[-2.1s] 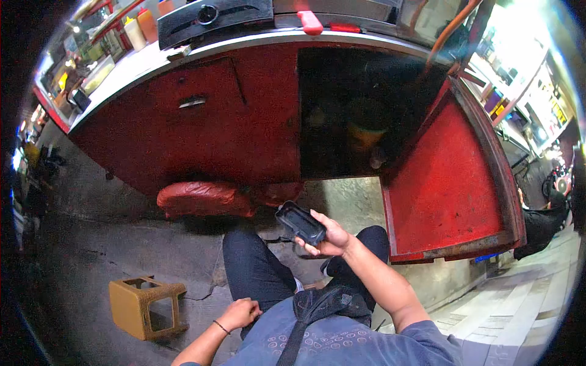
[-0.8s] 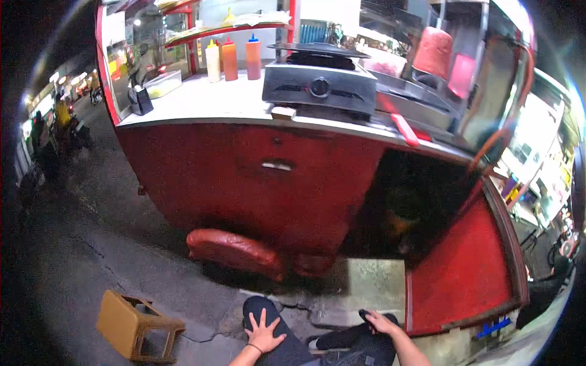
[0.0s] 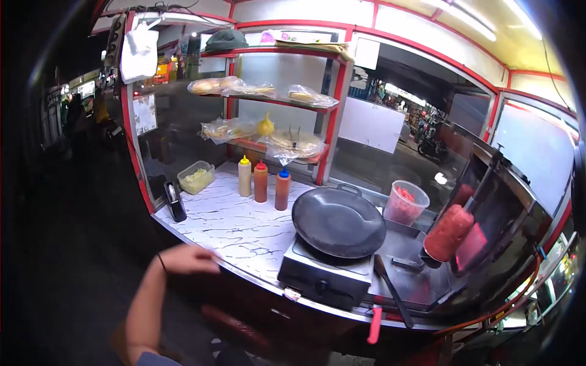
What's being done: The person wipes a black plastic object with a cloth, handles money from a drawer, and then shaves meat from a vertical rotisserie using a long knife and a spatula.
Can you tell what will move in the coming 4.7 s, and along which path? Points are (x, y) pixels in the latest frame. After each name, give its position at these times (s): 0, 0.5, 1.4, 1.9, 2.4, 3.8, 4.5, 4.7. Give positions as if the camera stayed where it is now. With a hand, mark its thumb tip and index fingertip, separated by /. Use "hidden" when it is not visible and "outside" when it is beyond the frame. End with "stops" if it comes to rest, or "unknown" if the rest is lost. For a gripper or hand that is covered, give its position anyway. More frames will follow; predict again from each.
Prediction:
black plastic case: hidden hidden hidden hidden hidden (291, 340) (241, 271) (238, 270)
white tissue cloth: (272, 32) (251, 27) (272, 10) (250, 3) (284, 25) (237, 93) (254, 249) (248, 250)
left hand: (216, 268)/(220, 263) (252, 27)/(250, 29) (267, 6)/(273, 8) outside (280, 22)/(279, 20) (229, 112)/(235, 104) (246, 248)/(254, 241) (244, 251)/(252, 244)

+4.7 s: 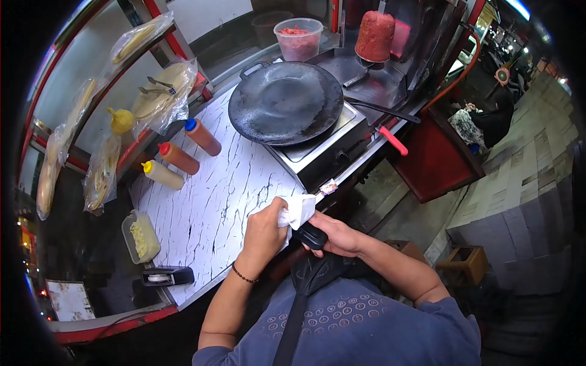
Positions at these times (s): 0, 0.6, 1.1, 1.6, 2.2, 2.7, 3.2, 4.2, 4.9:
black plastic case: (309, 233) (290, 208) (285, 225) (283, 227) (272, 211) (263, 212) (259, 206) (254, 211) (253, 223)
white tissue cloth: (296, 212) (237, 213) (258, 198) (257, 201) (219, 227) (193, 224) (263, 225) (214, 214) (234, 199)
left hand: (285, 217)/(285, 205) (228, 211)/(219, 205) (265, 222)/(265, 208) (269, 224)/(270, 208) (208, 213)/(200, 201) (173, 227)/(165, 221) (254, 239)/(252, 226) (233, 220)/(225, 205) (232, 209)/(224, 204)
right hand: (310, 214)/(294, 212) (307, 192)/(288, 195) (289, 203)/(277, 203) (279, 204)/(272, 200) (284, 195)/(265, 202) (273, 201)/(262, 197) (265, 197)/(260, 192) (262, 193)/(248, 201) (249, 208)/(243, 209)

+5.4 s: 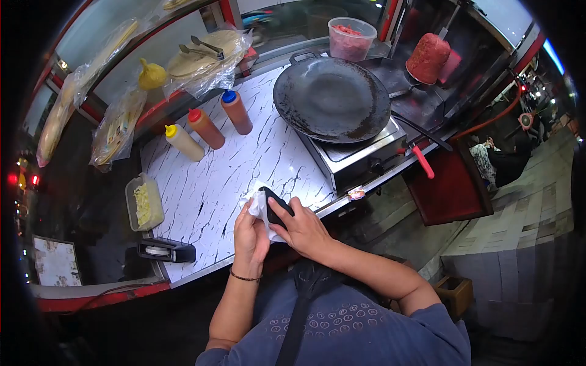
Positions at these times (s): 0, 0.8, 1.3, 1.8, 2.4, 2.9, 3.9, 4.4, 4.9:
black plastic case: (276, 207) (284, 220) (284, 220) (294, 230) (296, 237) (294, 227) (303, 225) (301, 217) (291, 209)
white tissue cloth: (260, 212) (264, 230) (264, 225) (280, 254) (277, 257) (291, 252) (265, 196) (277, 225) (270, 216)
left hand: (250, 200)/(260, 192) (254, 215)/(255, 202) (256, 220)/(245, 193) (269, 232)/(273, 202) (269, 230)/(272, 209) (297, 240)/(276, 216) (297, 220)/(297, 209) (275, 231)/(275, 224) (300, 235)/(298, 228)
right hand: (274, 225)/(271, 194) (299, 232)/(273, 229) (291, 239)/(280, 221) (311, 239)/(287, 245) (314, 243)/(287, 250) (301, 243)/(295, 218) (311, 220)/(301, 204) (318, 210)/(298, 199) (310, 210)/(296, 193)

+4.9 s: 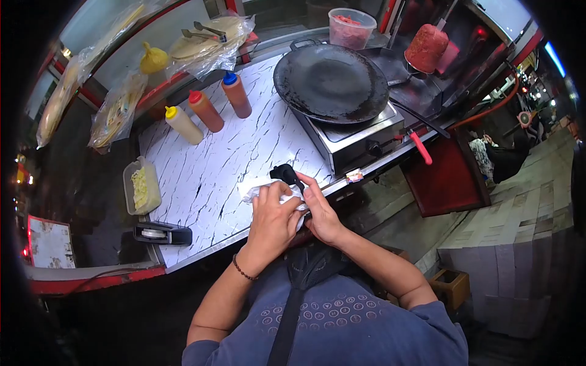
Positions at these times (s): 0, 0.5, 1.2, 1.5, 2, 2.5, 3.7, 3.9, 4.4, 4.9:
black plastic case: (289, 184) (295, 184) (295, 181) (296, 177) (302, 181) (292, 189) (300, 197) (302, 198) (308, 195) (319, 201)
white tissue cloth: (268, 190) (262, 181) (277, 177) (269, 171) (278, 194) (300, 220) (274, 174) (270, 180) (242, 181) (292, 179)
left hand: (298, 211)/(297, 203) (247, 174)/(242, 170) (297, 210)/(302, 200) (288, 199)/(294, 189) (292, 205)/(296, 192) (302, 210)/(304, 202) (280, 209)/(287, 192) (277, 208)/(282, 190) (241, 188)/(236, 178) (308, 225)/(306, 197)
right hand: (309, 184)/(295, 169) (311, 175)/(292, 163) (307, 185)/(298, 165) (308, 183)/(296, 166) (314, 186)/(305, 164) (305, 203)/(299, 172) (300, 214)/(294, 187) (300, 215)/(300, 184) (313, 220)/(329, 182) (306, 223)/(322, 180)

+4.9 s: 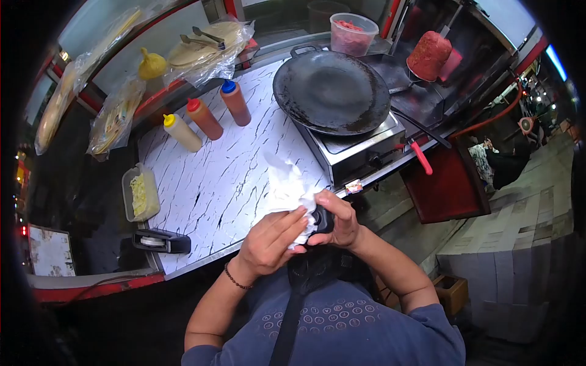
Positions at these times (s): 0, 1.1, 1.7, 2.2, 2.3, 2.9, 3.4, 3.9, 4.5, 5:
black plastic case: (317, 220) (287, 224) (296, 214) (300, 233) (304, 237) (316, 230) (320, 221) (323, 226) (328, 211) (305, 194)
white tissue cloth: (290, 197) (270, 212) (252, 238) (281, 225) (290, 216) (232, 227) (288, 222) (309, 209) (301, 210) (278, 192)
left hand: (306, 243)/(304, 216) (294, 240)/(276, 202) (282, 248)/(250, 226) (283, 236)/(285, 224) (293, 237)/(297, 221) (234, 231)/(230, 217) (293, 242)/(294, 229) (304, 225)/(309, 213) (297, 225)/(302, 213) (285, 201)/(267, 189)
right hand: (304, 241)/(320, 201) (284, 221)/(284, 187) (306, 206)/(308, 174) (306, 248)/(307, 223) (300, 250)/(303, 222) (344, 257)/(356, 216) (327, 234)/(333, 203) (321, 235)/(325, 202) (348, 195)/(340, 164) (326, 182)/(299, 194)

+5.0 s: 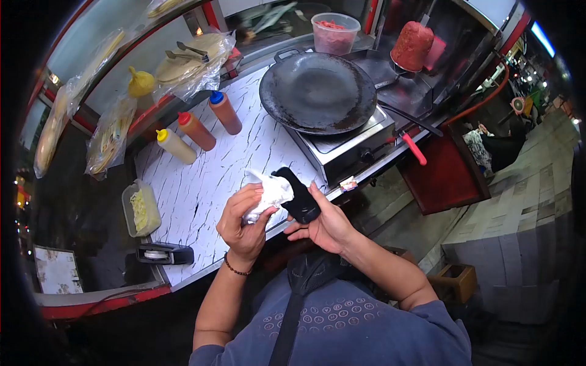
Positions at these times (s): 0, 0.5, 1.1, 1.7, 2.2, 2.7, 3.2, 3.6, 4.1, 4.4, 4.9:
black plastic case: (297, 195) (292, 204) (298, 194) (289, 191) (297, 196) (307, 187) (287, 194) (253, 198) (267, 195) (263, 201) (267, 205)
white tissue cloth: (268, 195) (276, 189) (266, 207) (298, 210) (281, 197) (283, 227) (262, 208) (266, 201) (272, 201) (272, 203) (272, 195)
left hand: (276, 203)/(258, 193) (281, 199)/(281, 188) (262, 211)/(263, 201) (298, 219)/(297, 214) (278, 199)/(279, 182) (276, 224)/(280, 212) (246, 202)/(261, 187) (265, 205)/(264, 191) (253, 206)/(247, 179) (252, 199)/(259, 184) (253, 197)/(262, 182)
right hand: (317, 182)/(291, 196) (303, 190)/(289, 184) (318, 186)/(296, 182) (304, 196)/(293, 185) (311, 186)/(293, 178) (328, 178)/(305, 175) (301, 185)/(288, 184) (279, 224)/(269, 194) (287, 209)/(277, 197) (281, 218)/(274, 208) (276, 200)/(267, 185)

